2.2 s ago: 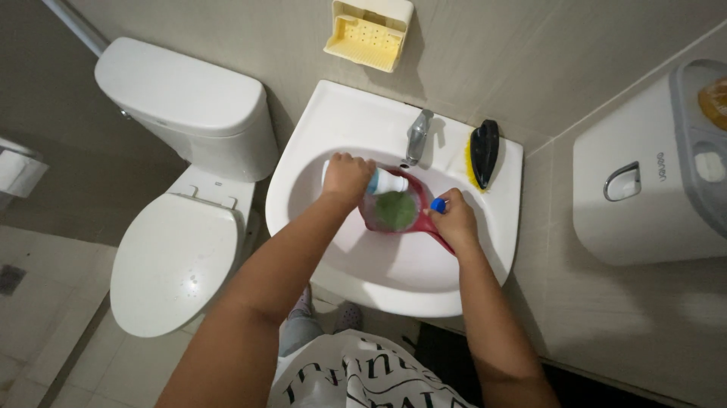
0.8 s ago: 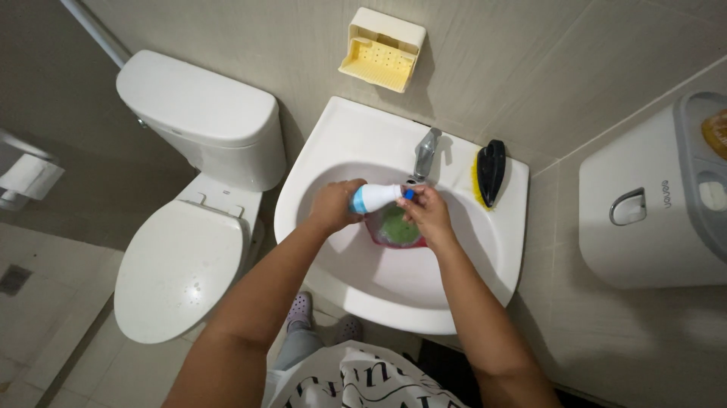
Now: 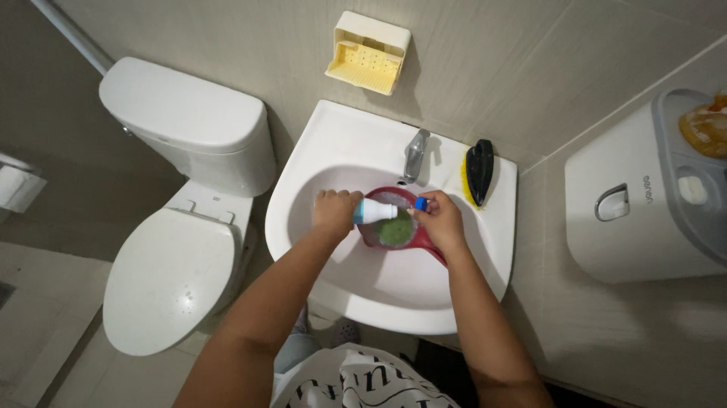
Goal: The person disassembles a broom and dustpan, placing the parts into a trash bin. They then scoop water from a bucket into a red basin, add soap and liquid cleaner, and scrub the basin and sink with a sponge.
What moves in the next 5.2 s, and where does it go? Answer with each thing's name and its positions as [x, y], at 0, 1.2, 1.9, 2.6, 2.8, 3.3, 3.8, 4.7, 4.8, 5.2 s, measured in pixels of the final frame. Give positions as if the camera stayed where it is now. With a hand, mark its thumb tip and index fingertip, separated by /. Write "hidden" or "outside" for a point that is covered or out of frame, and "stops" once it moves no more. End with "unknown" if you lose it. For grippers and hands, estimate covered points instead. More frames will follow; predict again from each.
white cleaner bottle with blue label: [363, 211] [304, 167] [275, 143] [233, 117] [207, 107] [165, 59] [142, 54] [171, 47] stops
blue bottle cap: [421, 204] [331, 141] [284, 117] [247, 97] [212, 83] [152, 38] [123, 23] [152, 17] stops
round green sponge: [394, 230] [394, 230] [394, 230] [394, 230] [394, 230] [394, 230] [394, 230] [370, 215] [379, 208] [379, 198]
left hand: [350, 220]/[357, 202] [316, 191]/[307, 150] [290, 174]/[289, 135] [257, 143]/[247, 110] [229, 131]/[214, 95] [193, 74]/[161, 44] [178, 81]/[118, 59] [361, 225]/[367, 201] [363, 221]/[368, 212] [367, 189]/[387, 202]
right hand: [411, 211]/[420, 198] [328, 141]/[350, 152] [296, 141]/[301, 128] [272, 98]/[278, 98] [234, 101]/[241, 87] [220, 92]/[223, 61] [287, 165]/[290, 147] [375, 209]/[375, 205] [384, 210]/[387, 210] [377, 201]/[384, 193]

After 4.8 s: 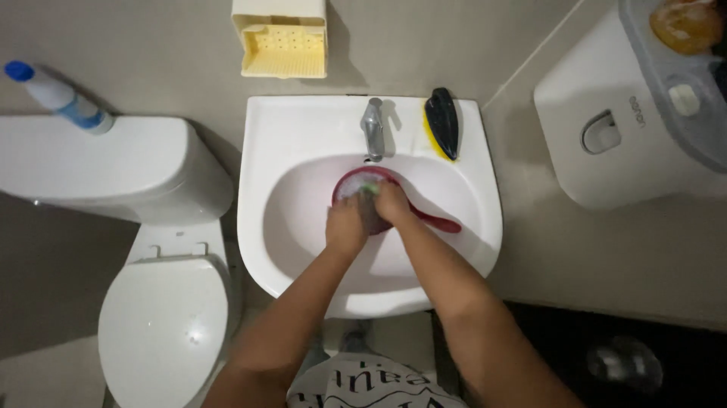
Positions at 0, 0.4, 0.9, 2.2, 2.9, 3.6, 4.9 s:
red plastic water dipper: [368, 195] [368, 195] [368, 195] [362, 182] [360, 189] [315, 181] [315, 181]
round green sponge: [370, 190] [371, 186] [377, 182] [352, 194] [365, 177] [377, 186] [291, 111]
left hand: [361, 216]/[364, 203] [355, 180]/[380, 186] [364, 186]/[378, 194] [344, 209]/[331, 191] [342, 212]/[330, 191] [300, 197]/[304, 170] [284, 207]/[273, 169]
right hand: [376, 192]/[379, 190] [370, 192]/[375, 180] [367, 175]/[371, 178] [358, 199]/[352, 190] [366, 178]/[365, 168] [384, 180]/[375, 176] [302, 120]/[295, 110]

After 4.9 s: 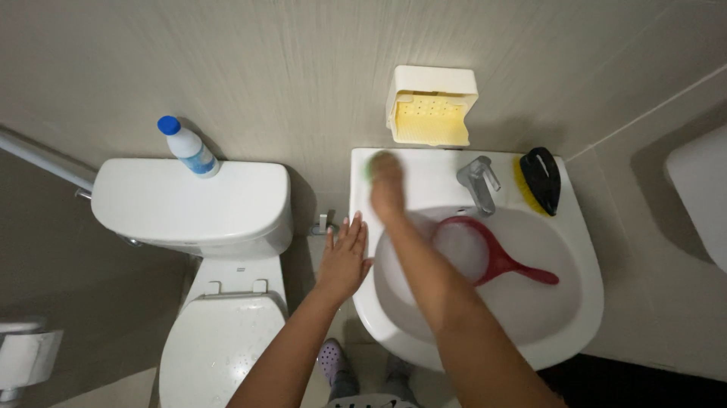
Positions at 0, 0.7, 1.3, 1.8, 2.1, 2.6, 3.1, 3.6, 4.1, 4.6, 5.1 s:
round green sponge: [375, 168] [376, 161] [398, 170] [402, 185] [358, 218] [353, 234] [348, 241] [343, 254] [495, 288] [408, 302] [496, 298]
left hand: [370, 259]/[362, 223] [368, 258]/[360, 221] [344, 238]/[332, 204] [336, 226]/[336, 213] [335, 227]/[335, 217] [340, 233]/[340, 221] [337, 243]/[336, 228] [339, 268]/[329, 250] [363, 281]/[366, 260] [375, 283]/[383, 262] [431, 289]/[440, 273]
right hand: [383, 176]/[375, 166] [386, 170]/[370, 154] [411, 182]/[400, 161] [413, 192]/[402, 175] [371, 227]/[354, 208] [371, 240]/[350, 229] [362, 254]/[347, 239] [354, 280]/[348, 248] [495, 302]/[490, 286] [423, 317]/[412, 297] [503, 312]/[496, 291]

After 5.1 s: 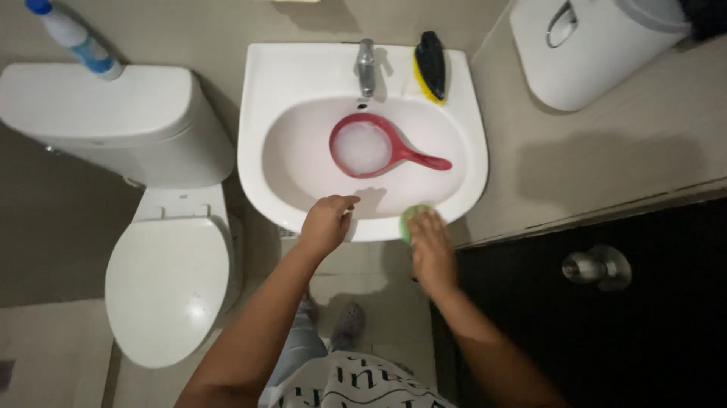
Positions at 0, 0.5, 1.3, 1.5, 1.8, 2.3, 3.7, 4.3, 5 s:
round green sponge: [412, 223] [465, 187] [459, 116] [464, 96] [461, 83] [466, 81] [421, 95] [331, 120] hidden
black scrub brush with yellow bristles: [429, 67] [429, 67] [429, 67] [488, 25] [470, 31] [476, 9] [249, 76] [180, 62] [147, 84]
left hand: [346, 215]/[357, 200] [382, 203]/[377, 203] [461, 122]/[474, 99] [472, 104]/[482, 67] [442, 82]/[454, 70] [445, 71]/[460, 61] [252, 105]/[261, 96] [181, 78]/[188, 74] [152, 78]/[166, 54]
right hand: [418, 237]/[412, 217] [465, 202]/[474, 178] [459, 121]/[467, 96] [464, 106]/[475, 86] [461, 91]/[470, 71] [471, 89]/[467, 74] [430, 96]/[424, 89] [341, 124]/[338, 106] [353, 183]/[362, 154]

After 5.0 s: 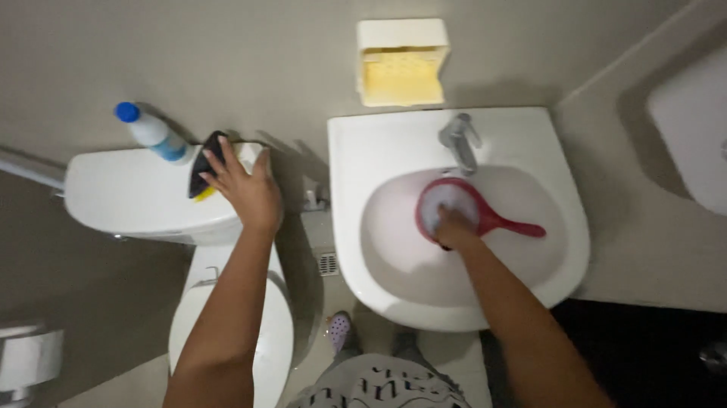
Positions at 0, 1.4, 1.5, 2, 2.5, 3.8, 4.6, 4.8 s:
red plastic water dipper: [450, 211] [450, 211] [450, 211] [450, 211] [473, 213] [483, 211] [482, 214] [475, 216]
round green sponge: hidden [476, 182] [466, 184] [477, 205] [497, 136] [526, 127] [485, 145] [519, 146]
left hand: [257, 174]/[267, 151] [455, 197]/[452, 197] [463, 197]/[450, 195] [450, 207]/[435, 199] [470, 209]/[463, 186] [458, 211]/[458, 189] [469, 213]/[468, 191] [469, 216]/[467, 194]
right hand: [438, 227]/[440, 196] [473, 182]/[473, 171] [466, 189]/[465, 178] [467, 190]/[462, 191] [507, 140]/[506, 117] [526, 130]/[516, 127] [497, 148]/[486, 141] [530, 150]/[524, 146]

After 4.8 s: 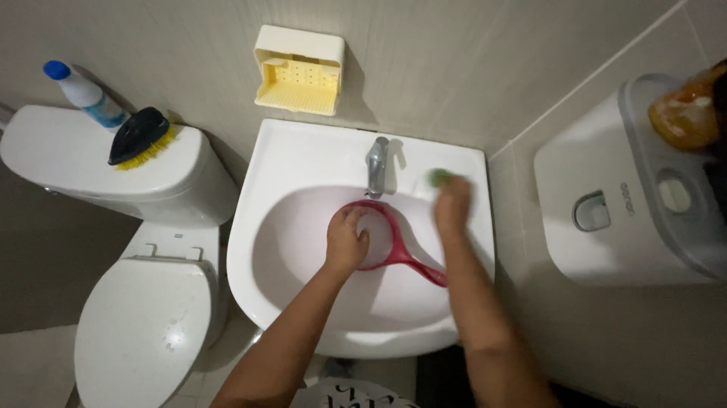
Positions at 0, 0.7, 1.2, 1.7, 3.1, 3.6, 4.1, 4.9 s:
red plastic water dipper: [368, 235] [371, 237] [370, 233] [368, 226] [349, 246] [339, 259] [325, 263] [316, 258]
round green sponge: [440, 179] [445, 239] hidden hidden [338, 249] [403, 230] [381, 264] hidden
left hand: [363, 233]/[366, 210] [350, 246]/[356, 225] [339, 241]/[334, 222] [391, 258]/[398, 265] [324, 260]/[318, 264] [314, 276]/[308, 276] [295, 279]/[291, 274] [282, 268]/[279, 261]
right hand: [448, 186]/[445, 180] [452, 244]/[446, 242] [438, 276]/[441, 275] [392, 281]/[390, 277] [334, 270]/[347, 234] [401, 243]/[402, 229] [381, 268]/[381, 263] [401, 292]/[395, 281]

